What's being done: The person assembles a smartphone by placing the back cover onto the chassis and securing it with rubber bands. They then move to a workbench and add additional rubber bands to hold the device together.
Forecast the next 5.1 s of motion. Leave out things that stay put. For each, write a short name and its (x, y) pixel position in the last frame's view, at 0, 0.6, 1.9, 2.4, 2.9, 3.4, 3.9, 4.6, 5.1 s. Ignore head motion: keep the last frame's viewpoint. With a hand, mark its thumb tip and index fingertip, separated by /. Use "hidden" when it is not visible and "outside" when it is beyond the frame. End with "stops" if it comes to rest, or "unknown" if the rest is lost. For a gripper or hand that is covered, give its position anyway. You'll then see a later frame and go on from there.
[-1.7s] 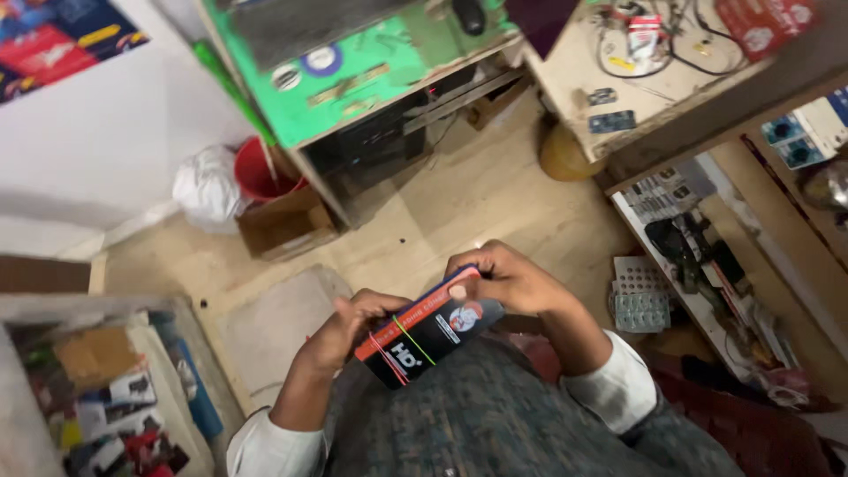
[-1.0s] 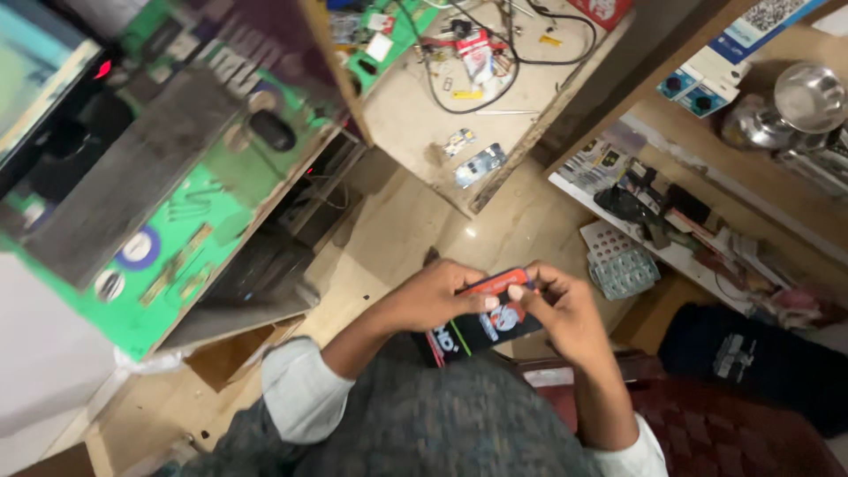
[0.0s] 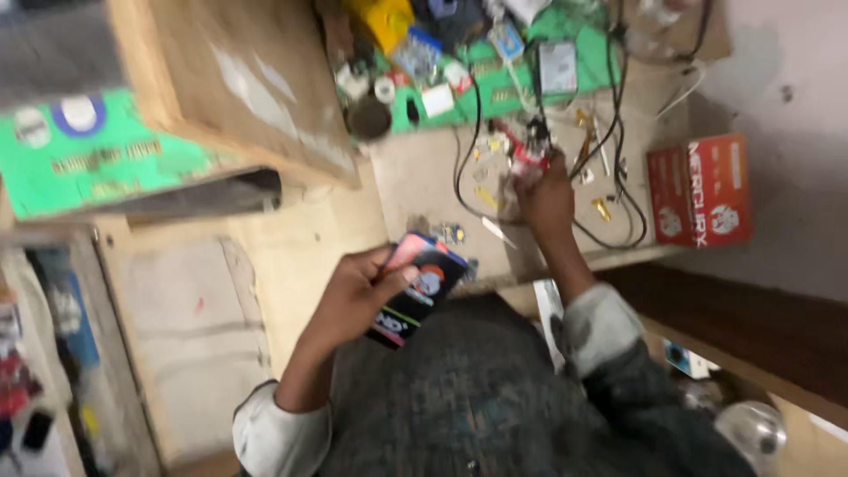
blue smartphone with printed screen film: (413, 289) (436, 321) (428, 297) (430, 302) (429, 317) (442, 321) (468, 311) (521, 315) (533, 335)
red and white glue tube: (525, 170) (560, 218) (551, 230) stops
pink rubber band: hidden hidden hidden hidden hidden hidden (509, 245) (529, 265) (545, 281)
left hand: (413, 272)/(417, 268) (431, 298)/(438, 289) (422, 272)/(435, 260) (426, 277)/(437, 249) (423, 290)/(433, 263) (435, 291)/(451, 264) (458, 269)/(483, 254) (524, 326)/(510, 274) (533, 352)/(526, 309)
right hand: (510, 157)/(549, 121) (567, 211)/(565, 191) (523, 157)/(524, 151) (534, 151)/(538, 148) (536, 149)/(537, 139) (565, 132)/(565, 132) (519, 250)/(519, 246) (561, 277)/(541, 288) (599, 274)/(551, 285)

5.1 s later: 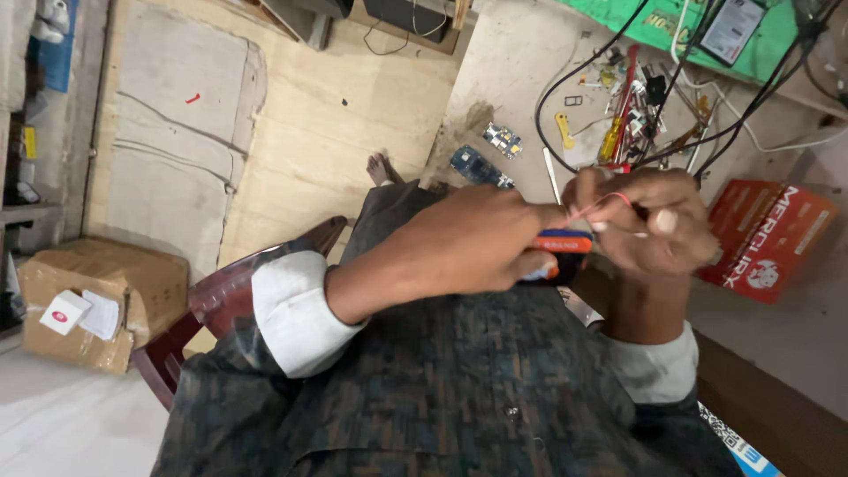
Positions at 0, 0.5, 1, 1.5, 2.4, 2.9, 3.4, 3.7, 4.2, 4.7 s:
blue smartphone with printed screen film: (550, 254) (518, 218) (554, 171) (567, 236) (544, 269) (545, 254) (560, 253) (554, 240) (555, 226) (516, 228)
pink rubber band: (603, 204) (636, 239) (638, 179) (569, 238) (562, 247) (558, 252) (590, 249) (617, 229) (612, 222) hidden
left hand: (541, 268)/(557, 228) (546, 190)/(557, 179) (556, 150)/(560, 129) (557, 249)/(559, 213) (530, 285)/(512, 266) (525, 273)/(513, 262) (534, 274)/(535, 254) (514, 264)/(531, 236) (499, 246)/(508, 212) (480, 249)/(498, 212)
right hand: (669, 222)/(606, 212) (685, 276)/(638, 263) (796, 258)/(720, 159) (582, 257)/(569, 238) (531, 265)/(541, 246) (537, 254)/(553, 230) (573, 250)/(587, 238) (607, 236)/(623, 220) (599, 237)/(629, 209) (546, 231)/(573, 214)

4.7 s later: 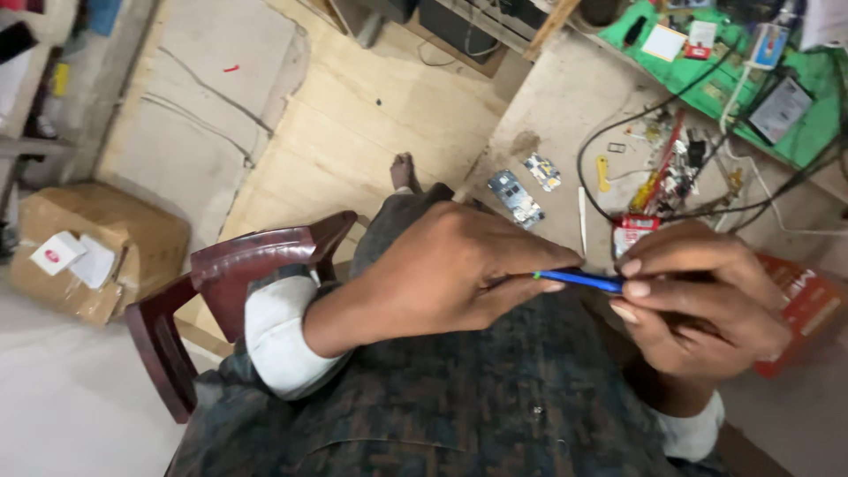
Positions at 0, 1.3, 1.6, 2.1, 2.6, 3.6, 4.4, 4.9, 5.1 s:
blue smartphone with printed screen film: (586, 280) (608, 307) (607, 312) (611, 320) (609, 312) (603, 292) (589, 283) (583, 289) (584, 300)
pink rubber band: hidden (637, 306) (593, 290) (586, 303) (584, 292) (633, 258) (623, 227) (615, 242) (616, 263)
left hand: (546, 293)/(573, 262) (559, 302)/(572, 289) (567, 318)/(582, 297) (570, 323)/(587, 300) (568, 316)/(578, 299) (586, 283)/(616, 261) (578, 261)/(608, 250) (586, 286)/(605, 265) (596, 289)/(605, 281)
right hand: (614, 288)/(644, 278) (678, 314)/(697, 298) (626, 313)/(671, 288) (628, 331)/(685, 319) (631, 319)/(677, 315) (639, 284)/(688, 246) (663, 254)/(674, 221) (656, 275)/(678, 215) (641, 303)/(654, 240)

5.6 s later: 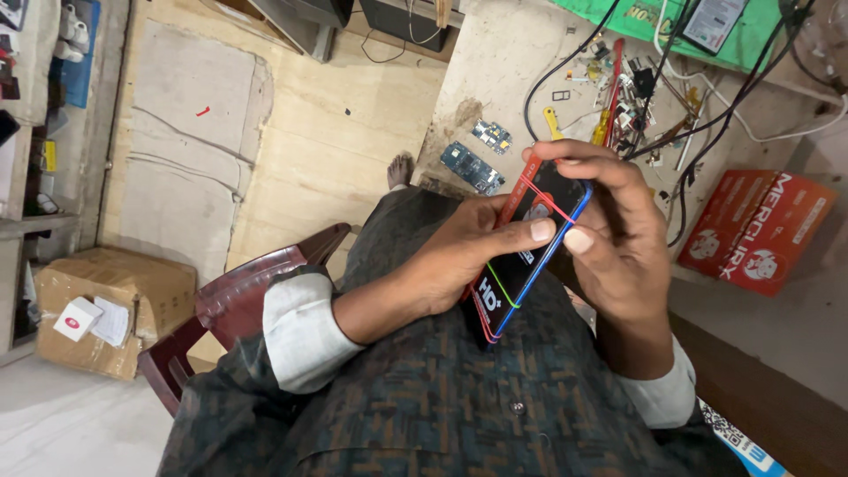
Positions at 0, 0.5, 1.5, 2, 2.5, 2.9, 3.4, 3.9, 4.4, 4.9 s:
blue smartphone with printed screen film: (527, 248) (530, 243) (520, 202) (510, 183) (475, 153) (420, 135) (271, 65) (100, 42) (25, 52) (12, 30)
pink rubber band: (550, 203) (554, 197) (522, 135) (508, 123) (467, 94) (405, 76) (240, 4) outside outside outside
left hand: (542, 227)/(558, 219) (550, 220)/(563, 226) (516, 183)/(529, 172) (486, 172)/(506, 152) (444, 147)/(465, 121) (348, 134)/(401, 107) (190, 82)/(266, 47) (19, 72)/(97, 29) outside/(31, 43) outside
right hand: (568, 229)/(572, 177) (595, 194)/(575, 169) (561, 203)/(576, 141) (558, 204)/(567, 180) (530, 165)/(532, 132) (466, 147)/(466, 104) (301, 116)/(308, 29) (143, 86)/outside outside outside

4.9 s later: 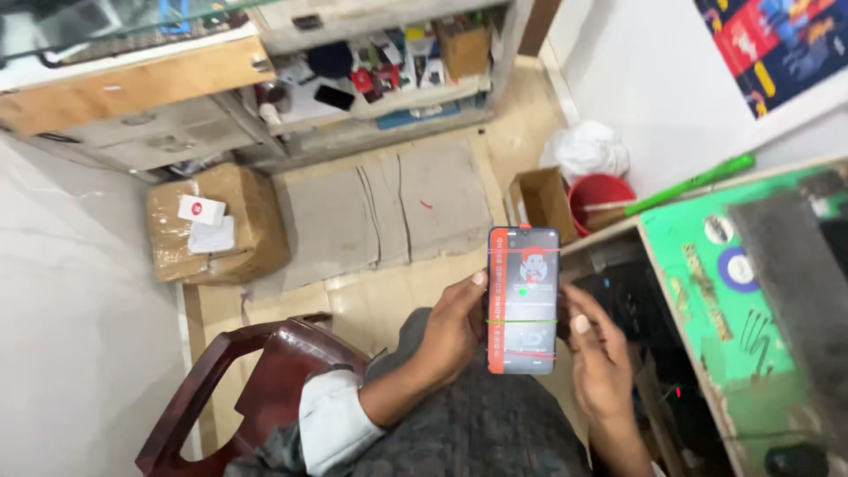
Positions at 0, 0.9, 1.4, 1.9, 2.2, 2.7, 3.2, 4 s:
blue smartphone with printed screen film: (522, 299) (489, 216) (395, 147) (354, 120) (347, 111) (345, 111) (341, 110) (346, 104)
pink rubber band: (525, 250) (477, 167) (381, 99) (345, 73) (339, 65) stops
left hand: (481, 270)/(507, 283) (449, 202)/(475, 206) (356, 136)/(387, 134) (318, 101)/(350, 106) (310, 98)/(343, 101) (309, 97)/(341, 98) (305, 99)/(338, 99) (298, 98)/(342, 91)
right hand: (579, 315)/(566, 284) (725, 235)/(708, 200) (464, 189)/(440, 175) (363, 138)/(348, 138) (362, 141)/(349, 145) (374, 144)/(367, 155) (382, 134)/(381, 149) (376, 117)/(384, 80)

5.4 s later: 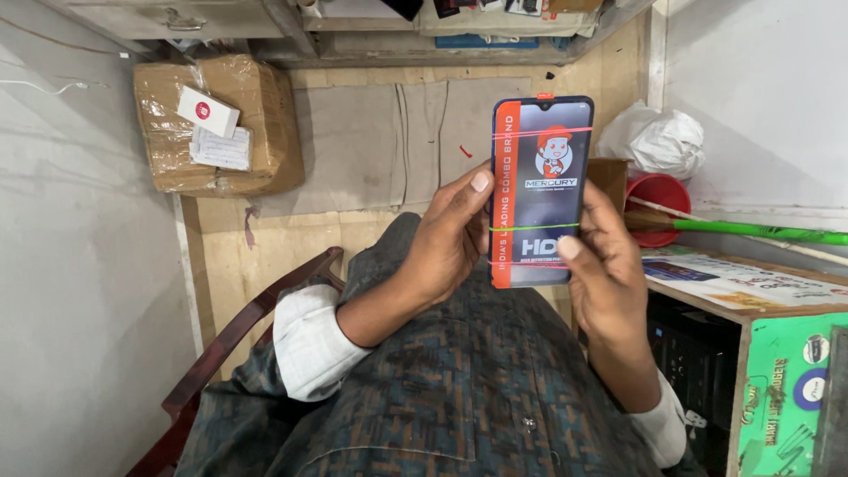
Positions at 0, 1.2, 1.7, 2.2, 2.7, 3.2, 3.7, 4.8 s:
blue smartphone with printed screen film: (539, 192) (543, 210) (540, 205) (529, 199) (536, 203) (543, 205) (535, 179) (563, 142)
pink rubber band: (543, 133) (534, 151) (533, 152) (508, 131) (521, 149) (527, 158) (536, 111) (561, 89)
left hand: (480, 170)/(528, 171) (463, 245)/(543, 173) (475, 279)/(530, 177) (525, 237)/(521, 157) (515, 198)/(537, 174) (513, 200)/(539, 184) (509, 232)/(508, 141) (566, 143)/(565, 117)
right hand: (559, 237)/(567, 172) (519, 281)/(562, 190) (506, 276)/(577, 184) (513, 277)/(562, 217) (542, 258)/(565, 231) (544, 259)/(586, 253) (595, 238)/(620, 172) (584, 160)/(570, 128)

